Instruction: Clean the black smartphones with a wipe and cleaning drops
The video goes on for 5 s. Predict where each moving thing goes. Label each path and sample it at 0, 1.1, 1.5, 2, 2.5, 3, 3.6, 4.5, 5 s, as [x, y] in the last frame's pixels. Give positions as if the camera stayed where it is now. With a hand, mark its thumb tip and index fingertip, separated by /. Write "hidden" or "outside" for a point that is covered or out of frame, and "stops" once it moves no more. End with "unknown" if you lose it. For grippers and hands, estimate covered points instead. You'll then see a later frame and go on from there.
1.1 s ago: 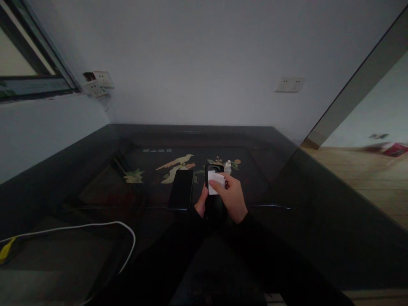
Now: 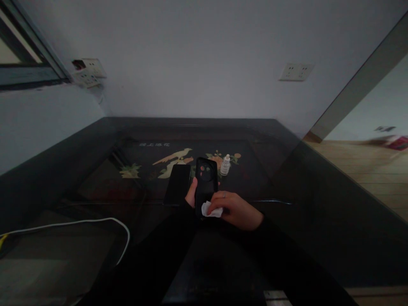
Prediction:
white wipe: [211, 210] [209, 210] [211, 210] [207, 212] [210, 211] [219, 193] [216, 170] [220, 193] [214, 165]
left hand: [196, 178]/[216, 180] [196, 179]/[216, 180] [196, 179]/[218, 181] [196, 179]/[218, 182] [196, 179]/[217, 181] [201, 180]/[195, 169] [208, 184]/[200, 172] stops
right hand: [212, 212]/[204, 218] [211, 213]/[203, 217] [212, 213]/[204, 218] [213, 214]/[204, 218] [212, 213]/[204, 217] [217, 195]/[216, 196] [214, 173]/[213, 170] [218, 193]/[216, 194] [212, 167]/[211, 166]

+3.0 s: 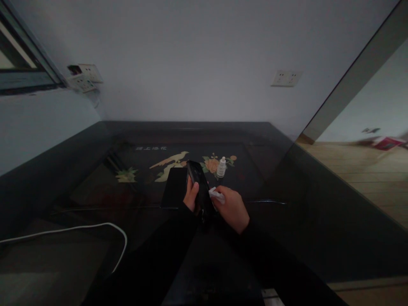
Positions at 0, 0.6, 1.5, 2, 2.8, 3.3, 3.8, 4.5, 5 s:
black phone case: [200, 190] [205, 193] [204, 192] [206, 193] [206, 193] [202, 196] [206, 206] stops
white wipe: [216, 195] [212, 172] [217, 194] [211, 167] [213, 169] [224, 175] [219, 177] stops
left hand: [198, 182]/[192, 172] [205, 186]/[197, 175] [202, 187]/[198, 174] [202, 188]/[198, 175] [202, 188]/[198, 175] [194, 182]/[213, 189] [203, 185]/[222, 200] stops
right hand: [214, 197]/[213, 198] [210, 175]/[209, 172] [215, 195]/[213, 196] [209, 169]/[207, 169] [212, 172]/[210, 171] [220, 181]/[218, 180] [219, 181]/[215, 180] stops

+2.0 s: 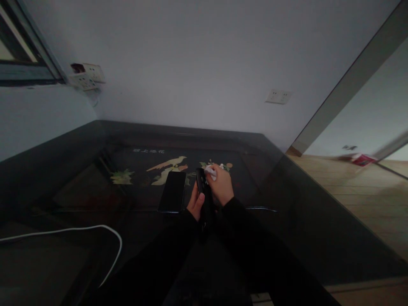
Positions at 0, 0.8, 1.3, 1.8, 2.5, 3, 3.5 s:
black phone case: [205, 198] [205, 198] [201, 201] [205, 210] [207, 213] stops
white wipe: [210, 173] [212, 175] [223, 181] [217, 183] [214, 182] [217, 182] [218, 180]
left hand: [203, 192]/[197, 180] [203, 192]/[197, 180] [194, 186]/[212, 194] [203, 190]/[220, 204] [203, 191]/[221, 205] [203, 191]/[219, 204] [201, 191]/[221, 207]
right hand: [208, 175]/[207, 174] [211, 178]/[209, 177] [219, 186]/[217, 185] [218, 187]/[213, 185] [216, 186]/[211, 183] [219, 186]/[213, 183] [220, 184]/[213, 181]

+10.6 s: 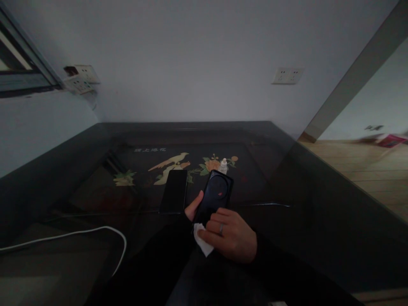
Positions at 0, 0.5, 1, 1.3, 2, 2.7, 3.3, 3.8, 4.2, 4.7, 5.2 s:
black phone case: [212, 206] [212, 203] [215, 214] [214, 212] [213, 209] hidden hidden [216, 211] stops
white wipe: [203, 239] [213, 212] [227, 186] [230, 184] [216, 197] [219, 199] [219, 192] [232, 184] [220, 198] [220, 192] [230, 185]
left hand: [206, 199]/[218, 198] [203, 189]/[218, 192] [207, 193]/[233, 209] [205, 192]/[231, 207] [202, 191]/[224, 197] unknown
right hand: [205, 231]/[202, 233] [211, 215]/[207, 214] [229, 186]/[222, 184] [231, 185]/[224, 182] [219, 200]/[212, 198] [223, 201]/[215, 201] [222, 196]/[213, 194] [236, 187]/[227, 186] [224, 201]/[218, 204] [223, 196]/[216, 194] [233, 189]/[225, 187]

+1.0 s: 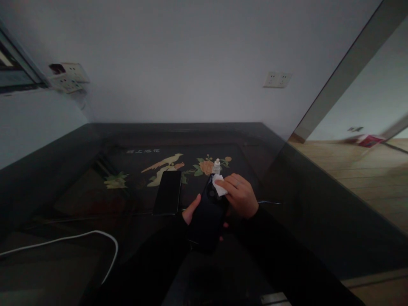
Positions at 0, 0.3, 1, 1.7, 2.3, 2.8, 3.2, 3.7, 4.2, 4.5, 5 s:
white wipe: [220, 185] [224, 183] [210, 196] [212, 198] [212, 191] [225, 182] [214, 197] [214, 191] [224, 184] [212, 199] [212, 196]
left hand: [201, 192]/[226, 207] [199, 192]/[224, 205] [196, 191]/[218, 196] unknown
right hand: [223, 185]/[216, 183] [224, 184]/[217, 181] [213, 198]/[206, 197] [216, 200]/[209, 200] [215, 195]/[207, 193] [229, 186]/[220, 185] [218, 200]/[211, 203] [217, 195]/[210, 193] [226, 188]/[219, 186] [216, 202]/[209, 204] [216, 195]/[209, 194]

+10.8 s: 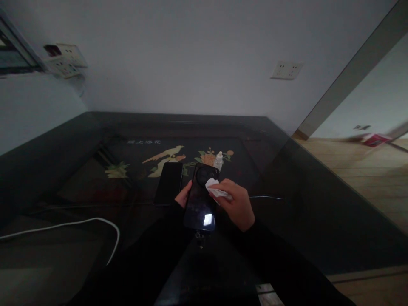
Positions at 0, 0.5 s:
white wipe: [215, 189] [200, 205]
left hand: [194, 182]/[207, 185] [186, 178]/[205, 178]
right hand: [213, 193]/[208, 191] [206, 211]/[194, 211]

